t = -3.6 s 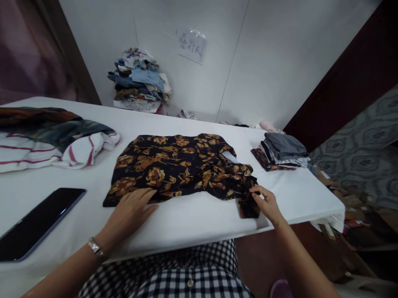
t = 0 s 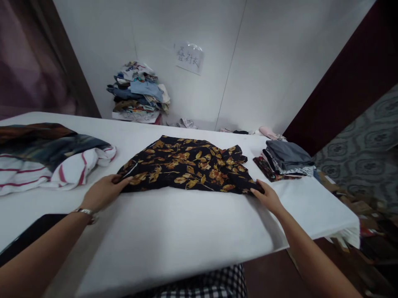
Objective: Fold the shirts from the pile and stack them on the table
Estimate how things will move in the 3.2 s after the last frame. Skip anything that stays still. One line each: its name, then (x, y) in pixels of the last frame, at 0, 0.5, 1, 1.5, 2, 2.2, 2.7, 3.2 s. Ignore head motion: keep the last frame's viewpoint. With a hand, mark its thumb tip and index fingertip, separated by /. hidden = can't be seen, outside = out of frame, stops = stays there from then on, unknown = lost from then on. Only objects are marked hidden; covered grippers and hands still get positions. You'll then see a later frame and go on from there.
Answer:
black shirt with gold floral print: (188, 168) (193, 185) (191, 190) (189, 188) (184, 188) (182, 189) (181, 187) (185, 188)
left hand: (133, 178)/(123, 180) (118, 203)/(117, 202) (133, 200)/(128, 195) (149, 205)/(148, 189) (145, 212)/(157, 207) (144, 214)/(156, 207) (150, 212)/(158, 206) (155, 208)/(156, 196)
right hand: (253, 189)/(254, 182) (270, 197)/(268, 196) (239, 200)/(236, 189) (228, 208)/(225, 195) (246, 168)/(244, 165) (234, 168)/(237, 161) (234, 174)/(233, 167) (256, 139)/(253, 142)

